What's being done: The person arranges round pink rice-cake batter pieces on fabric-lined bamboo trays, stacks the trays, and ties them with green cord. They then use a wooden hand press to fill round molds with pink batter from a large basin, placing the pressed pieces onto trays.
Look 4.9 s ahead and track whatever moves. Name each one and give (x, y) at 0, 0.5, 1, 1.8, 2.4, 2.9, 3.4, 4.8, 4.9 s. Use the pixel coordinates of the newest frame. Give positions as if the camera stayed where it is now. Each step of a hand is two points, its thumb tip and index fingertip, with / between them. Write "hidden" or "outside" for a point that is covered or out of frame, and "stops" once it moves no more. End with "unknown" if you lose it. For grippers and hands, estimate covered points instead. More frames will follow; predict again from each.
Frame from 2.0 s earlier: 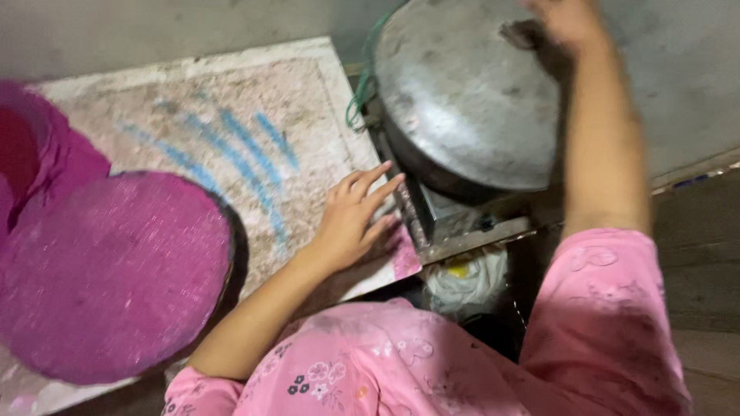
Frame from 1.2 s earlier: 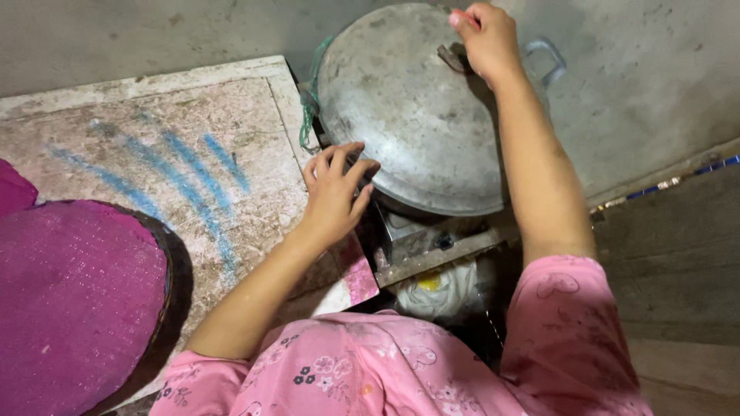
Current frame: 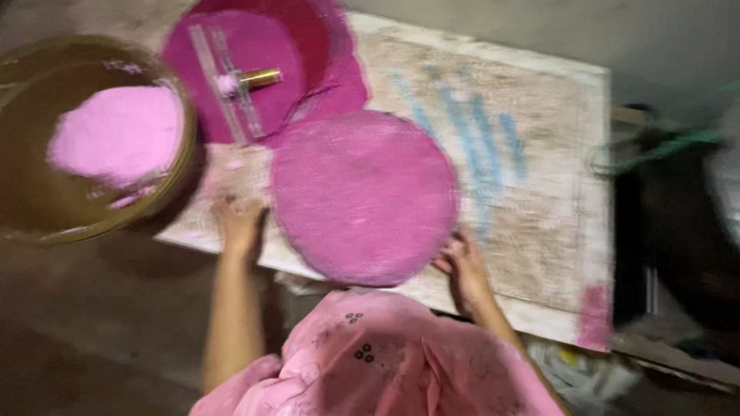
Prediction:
round tray lined with magenta fabric: (364, 199) (396, 185) (388, 166) stops
wooden hand press with brass barrel: (240, 83) (240, 83) (239, 83) (360, 131) (510, 161) (422, 180) (354, 185) (352, 175) (358, 173)
wooden press handle with white plunger: (216, 86) (216, 86) (215, 81) (369, 129) (518, 184) (443, 166) (356, 154) (357, 156) (365, 154)
small white ring mold: hidden (217, 221) (217, 221) (217, 221) (231, 214) (344, 194) stops
left hand: (261, 198)/(232, 185) (341, 200)/(354, 198) (268, 113)/(210, 100) (342, 185)/(371, 198) (219, 211)/(214, 212) (349, 172)/(347, 155) (274, 120)/(299, 132) (285, 115)/(306, 129) (291, 113)/(311, 127)
right hand: (455, 248)/(456, 233) (464, 227)/(475, 216) (510, 247)/(532, 235) (370, 195)/(329, 196) (484, 220)/(477, 197) (471, 223)/(441, 231) (406, 173)/(428, 220) (391, 168)/(404, 184) (397, 168)/(411, 188)

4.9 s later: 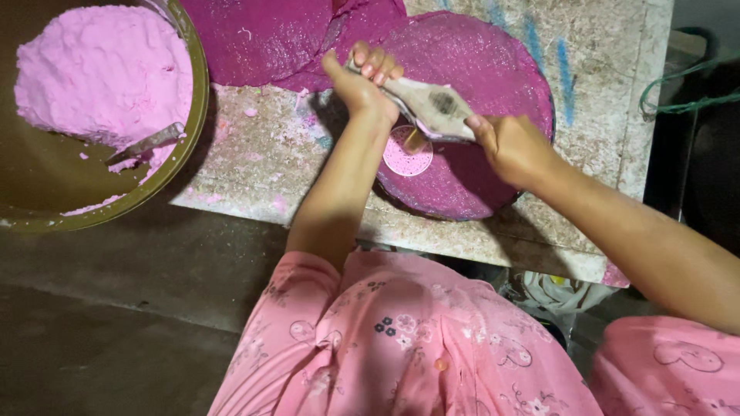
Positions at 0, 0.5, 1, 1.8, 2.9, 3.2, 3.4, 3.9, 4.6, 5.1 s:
wooden hand press with brass barrel: (423, 125) (433, 122) (506, 114) (603, 184) (255, 145) (307, 166) (149, 164) outside outside outside
wooden press handle with white plunger: (442, 104) (457, 107) (532, 111) (629, 191) (496, 292) (421, 142) (187, 21) outside outside outside
small white ring mold: (407, 150) (409, 151) (412, 151) (413, 97) (403, 76) stops
flat bamboo spatula stick: (146, 144) (146, 144) (146, 144) (146, 144) (146, 144) (146, 144) (143, 135) (137, 109) (28, 12) (85, 75)
left hand: (330, 42)/(358, 62) (374, 96)/(393, 111) (406, 138)/(416, 85) (420, 143)/(408, 47) (296, 202)/(326, 180) (319, 211)/(340, 201) (199, 184)/(213, 184) (14, 205)/(10, 187) (40, 134)/(49, 125) outside
right hand: (470, 119)/(476, 140) (489, 124)/(493, 157) (554, 146)/(513, 171) (612, 234)/(554, 225) (549, 273)/(570, 245) (464, 64)/(465, 59) (267, 56)/outside (173, 104)/(178, 91) (105, 18)/outside (123, 49)/(85, 49)

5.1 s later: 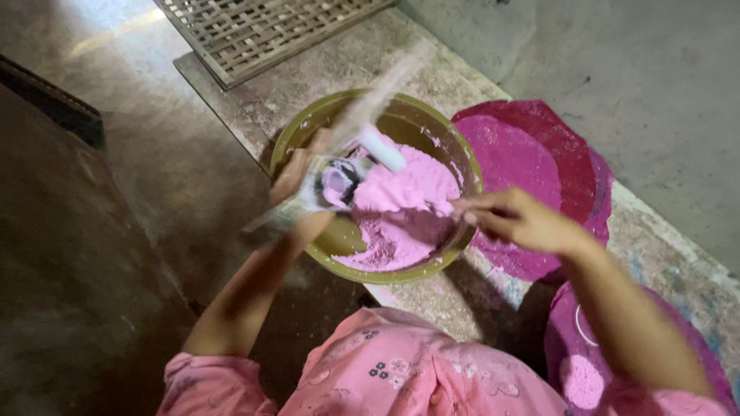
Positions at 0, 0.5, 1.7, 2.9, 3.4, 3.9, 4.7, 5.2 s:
round tray lined with magenta fabric: (642, 352) (642, 352) (642, 352) (642, 352) (642, 352) (642, 352) (614, 372) (627, 378)
wooden hand press with brass barrel: (333, 185) (337, 193) (347, 170) (274, 156) (413, 258) (460, 325) outside outside
wooden press handle with white plunger: (353, 125) (356, 149) (348, 116) (287, 101) (519, 231) (495, 322) outside outside
small white ring mold: (593, 322) (593, 322) (593, 322) (593, 322) (593, 322) (593, 322) (593, 322) (580, 351)
flat bamboo spatula stick: (425, 209) (410, 195) (394, 217) (419, 180) (396, 199) stops
left hand: (348, 175)/(338, 141) (363, 202)/(356, 185) (349, 169)/(318, 126) (302, 167)/(301, 157) (423, 291)/(436, 269) (468, 340)/(483, 321) (545, 313)/(543, 291) (553, 369)/(573, 367)
right hand: (465, 216)/(442, 202) (459, 224)/(429, 192) (428, 238)/(411, 215) (463, 208)/(445, 182) (541, 245)/(543, 184) (485, 345)/(501, 309) outside outside

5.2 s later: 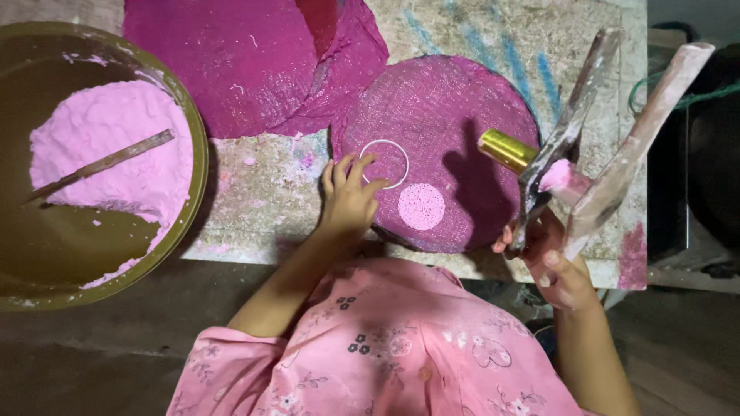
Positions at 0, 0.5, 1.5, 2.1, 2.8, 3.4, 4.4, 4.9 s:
wooden hand press with brass barrel: (541, 173) (406, 204) (393, 152) (390, 153) (393, 144) (558, 194) (106, 318) outside
wooden press handle with white plunger: (601, 199) (452, 187) (420, 133) (416, 133) (435, 150) (590, 208) (98, 358) outside
small white ring mold: (383, 164) (383, 172) (383, 172) (383, 172) (383, 172) (388, 133) (367, 121) (367, 121)
left hand: (373, 199)/(386, 182) (303, 95)/(386, 78) (310, 70)/(331, 84) (303, 71)/(329, 87) (309, 78)/(345, 55) (386, 168)/(385, 88) (80, 300)/(88, 277) outside/(45, 229)
right hand: (550, 258)/(521, 219) (490, 211)/(454, 240) (442, 147)/(456, 173) (439, 146)/(448, 180) (457, 180)/(438, 182) (588, 252)/(540, 216) (101, 349)/(159, 308) outside

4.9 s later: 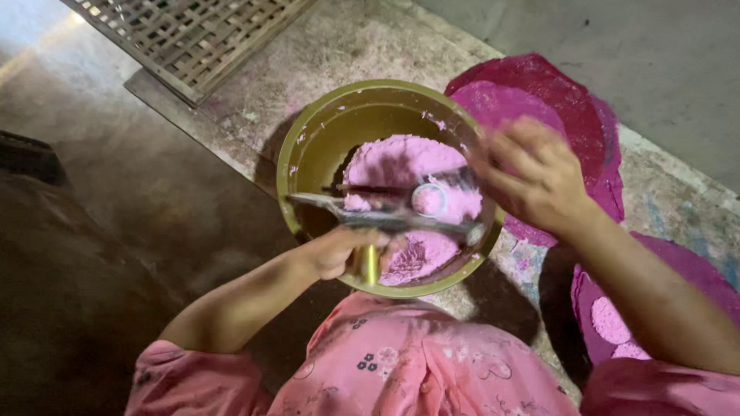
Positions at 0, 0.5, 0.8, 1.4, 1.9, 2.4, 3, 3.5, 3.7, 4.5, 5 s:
wooden hand press with brass barrel: (376, 220) (324, 219) (312, 218) (318, 214) (343, 214) (357, 212) (341, 166) (368, 203) (379, 211) (334, 189) (335, 166)
wooden press handle with white plunger: (457, 191) (342, 153) (325, 151) (331, 149) (371, 152) (396, 162) (340, 97) (399, 141) (409, 170) (351, 134) (331, 87)
flat bamboo spatula stick: (376, 188) (384, 202) (390, 210) (412, 251) (454, 216) (413, 213) (418, 194) (436, 211) (432, 209) (414, 197) (407, 188)
left hand: (375, 238)/(396, 236) (351, 212)/(344, 199) (342, 206)/(331, 188) (346, 204)/(329, 183) (371, 205)/(350, 167) (377, 205)/(373, 185) (359, 172)/(339, 132) (365, 188)/(351, 144) (392, 214)/(386, 180) (356, 194)/(347, 166) (347, 172)/(316, 124)
right hand: (487, 179)/(478, 162) (416, 216)/(420, 193) (426, 218)/(414, 208) (452, 272)/(433, 264) (494, 225)/(465, 222) (468, 225)/(442, 202) (439, 227)/(423, 202) (457, 216)/(449, 221) (431, 224)/(421, 212) (461, 227)/(439, 197) (423, 219)/(405, 197)

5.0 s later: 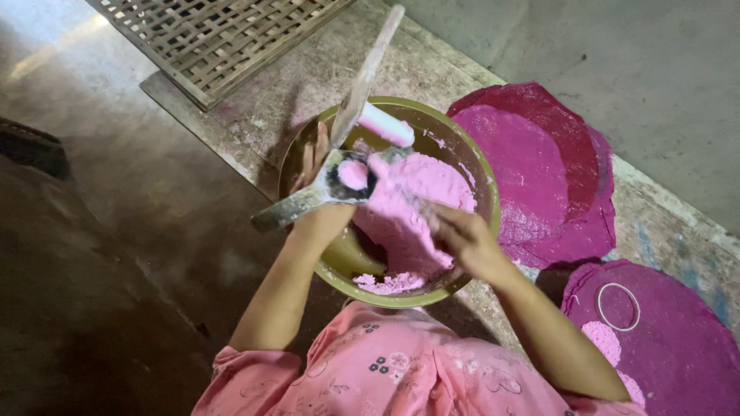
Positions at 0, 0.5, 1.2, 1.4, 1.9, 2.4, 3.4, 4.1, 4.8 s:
round tray lined with magenta fabric: (657, 344) (657, 344) (657, 344) (657, 344) (657, 344) (617, 354) (647, 346) stops
wooden hand press with brass barrel: (350, 177) (299, 143) (417, 265) (427, 269) (549, 280) outside (656, 370) (618, 329) (620, 318)
wooden press handle with white plunger: (353, 106) (323, 86) (491, 295) (514, 286) (624, 346) outside outside (669, 335) (666, 330)
flat bamboo spatula stick: (414, 202) (387, 255) (390, 252) stops
left hand: (361, 184)/(337, 138) (331, 162)/(327, 150) (436, 283)/(432, 256) (439, 287)/(439, 265) (510, 275)/(508, 265) (550, 288)/(556, 276) (678, 283)/(738, 276) (603, 242)/(628, 240) (610, 233)/(631, 239)
right hand: (428, 231)/(412, 210) (421, 249)/(407, 223) (492, 297)/(498, 275) (500, 298)/(519, 251) outside/(570, 350) outside outside (705, 390)/(647, 404) (687, 376)/(647, 400)

